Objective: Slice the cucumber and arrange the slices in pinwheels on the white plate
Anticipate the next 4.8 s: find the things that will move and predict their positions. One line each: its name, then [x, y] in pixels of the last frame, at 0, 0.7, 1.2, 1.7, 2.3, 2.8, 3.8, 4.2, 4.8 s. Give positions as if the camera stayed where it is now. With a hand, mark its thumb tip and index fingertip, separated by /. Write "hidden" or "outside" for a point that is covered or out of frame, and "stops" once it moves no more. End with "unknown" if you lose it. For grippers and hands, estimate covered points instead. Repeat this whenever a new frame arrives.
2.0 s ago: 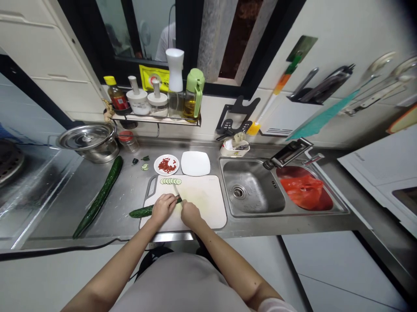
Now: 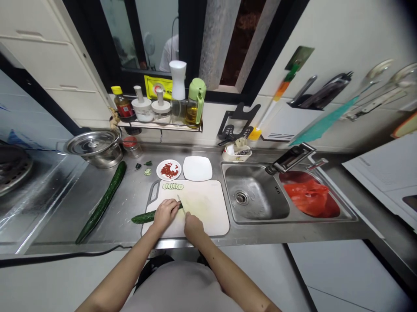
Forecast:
kitchen knife with black handle: hidden [186, 212] [185, 211] [185, 210] [187, 215] [185, 211] [203, 207] [201, 210] [203, 214]
thin cucumber slice: hidden hidden hidden hidden hidden hidden [189, 200] [188, 202] [180, 189]
left hand: [178, 205]/[181, 204] [179, 205]/[181, 205] [179, 205]/[182, 205] [179, 205]/[181, 205] [178, 205]/[182, 205] [178, 205]/[181, 205] [178, 194]/[178, 190] [186, 202]/[187, 200] [181, 188]/[182, 187]

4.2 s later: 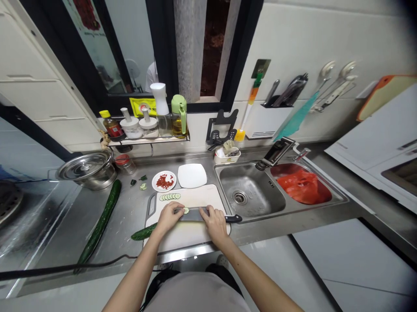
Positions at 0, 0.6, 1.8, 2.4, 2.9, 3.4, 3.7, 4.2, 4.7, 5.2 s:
kitchen knife with black handle: [199, 215] [202, 218] [204, 212] [204, 207] stops
shorter cucumber with cut end: [152, 230] [152, 230] [152, 230] [157, 225] [138, 216] [131, 213] stops
thin cucumber slice: [186, 210] [177, 198] stops
left hand: [183, 209]/[184, 208] [178, 197]/[178, 196] [177, 202]/[178, 199] [166, 226]/[170, 214] [148, 209]/[144, 201] [142, 205]/[139, 199] [143, 205]/[140, 199] [151, 203]/[150, 196] [178, 197]/[177, 193] [176, 198]/[178, 197]
right hand: [207, 216]/[200, 208] [212, 222]/[204, 213] [211, 216]/[207, 212] [210, 212]/[208, 214] [209, 212]/[207, 212] stops

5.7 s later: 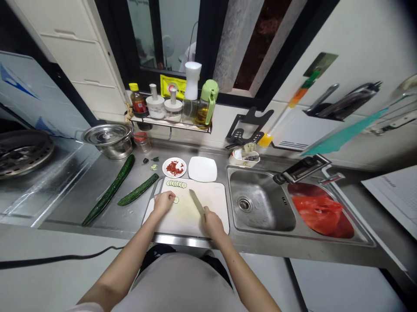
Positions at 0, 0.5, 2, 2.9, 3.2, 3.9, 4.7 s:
kitchen knife with black handle: [200, 208] [189, 215] [183, 209] [184, 208] [184, 208] [188, 210] [204, 209]
right hand: [206, 215]/[203, 213] [198, 225]/[193, 220] [192, 222]/[187, 214] [192, 221]/[187, 213] [192, 220]/[187, 212] [198, 219]/[193, 213] [209, 219]/[207, 215]

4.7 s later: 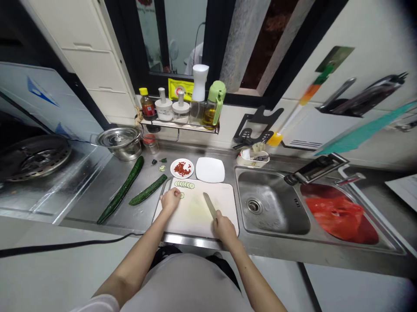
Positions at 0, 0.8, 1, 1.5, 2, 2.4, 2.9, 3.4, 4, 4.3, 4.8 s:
kitchen knife with black handle: [212, 211] [212, 210] [212, 210] [212, 210] [212, 209] [213, 210] [208, 211] [199, 215] [197, 216] [197, 215] [195, 213]
thin cucumber slice: [192, 186] [192, 186] [192, 186] [192, 186] [192, 186] [191, 198] [186, 201] stops
left hand: [179, 194]/[180, 194] [173, 189]/[173, 190] [175, 187]/[175, 188] [191, 185]/[192, 182] [191, 185]/[193, 185] [190, 196]/[190, 195] [181, 200]/[184, 199] stops
right hand: [218, 220]/[216, 217] [218, 220]/[216, 216] [218, 221]/[216, 216] [218, 221]/[216, 216] [218, 221]/[215, 216] [218, 221]/[215, 214] [215, 221]/[212, 217] [207, 225]/[203, 221] [208, 227]/[203, 221] [208, 226]/[203, 220] [205, 222]/[200, 217]

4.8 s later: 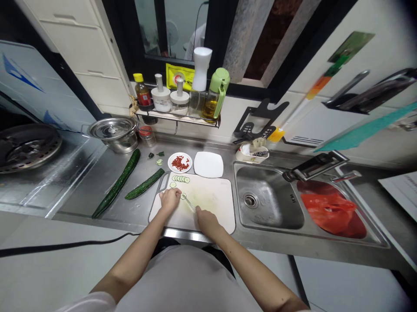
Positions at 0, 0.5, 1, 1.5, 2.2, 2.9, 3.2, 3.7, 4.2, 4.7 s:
kitchen knife with black handle: [192, 208] [191, 204] [192, 203] [200, 207] [213, 204] stops
thin cucumber slice: [183, 197] [183, 196] [183, 196] [183, 195] [183, 196] [169, 186] [172, 186] hidden hidden hidden
thin cucumber slice: [187, 180] [187, 180] [187, 180] [187, 180] [187, 180] [187, 180] [187, 180] [187, 180] [188, 182] [184, 197]
left hand: [178, 194]/[181, 195] [177, 194]/[181, 194] [178, 194]/[181, 194] [177, 194]/[181, 194] [180, 194]/[181, 194] [169, 187]/[171, 186] [172, 186]/[174, 185] [186, 181]/[186, 177] [184, 182]/[186, 181] [182, 192]/[185, 193]
right hand: [202, 217]/[197, 212] [202, 216]/[196, 209] [202, 209]/[198, 207] [209, 214]/[205, 210] [218, 214]/[216, 210] stops

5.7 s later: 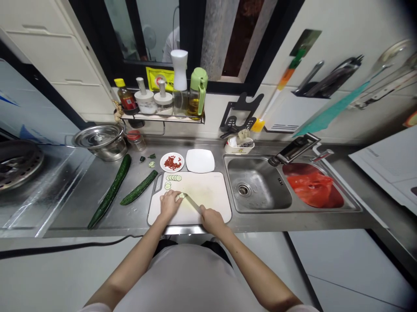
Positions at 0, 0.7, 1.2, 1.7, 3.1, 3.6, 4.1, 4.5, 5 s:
kitchen knife with black handle: [196, 206] [194, 207] [192, 206] [191, 204] [197, 201] [211, 196] stops
thin cucumber slice: [182, 196] [182, 195] [183, 196] [183, 196] [183, 195] [183, 194] [182, 194] [166, 188] [169, 187]
left hand: [181, 197]/[181, 193] [180, 196]/[180, 193] [180, 195]/[180, 194] [180, 196]/[180, 194] [180, 196]/[180, 194] [182, 194]/[182, 192] [179, 195]/[180, 196] [165, 188]/[167, 187] [167, 185]/[169, 184]
right hand: [204, 215]/[201, 211] [204, 218]/[199, 212] [202, 215]/[197, 210] [202, 214]/[197, 209] [208, 205]/[203, 203] [217, 204]/[215, 201] [215, 204]/[213, 199] stops

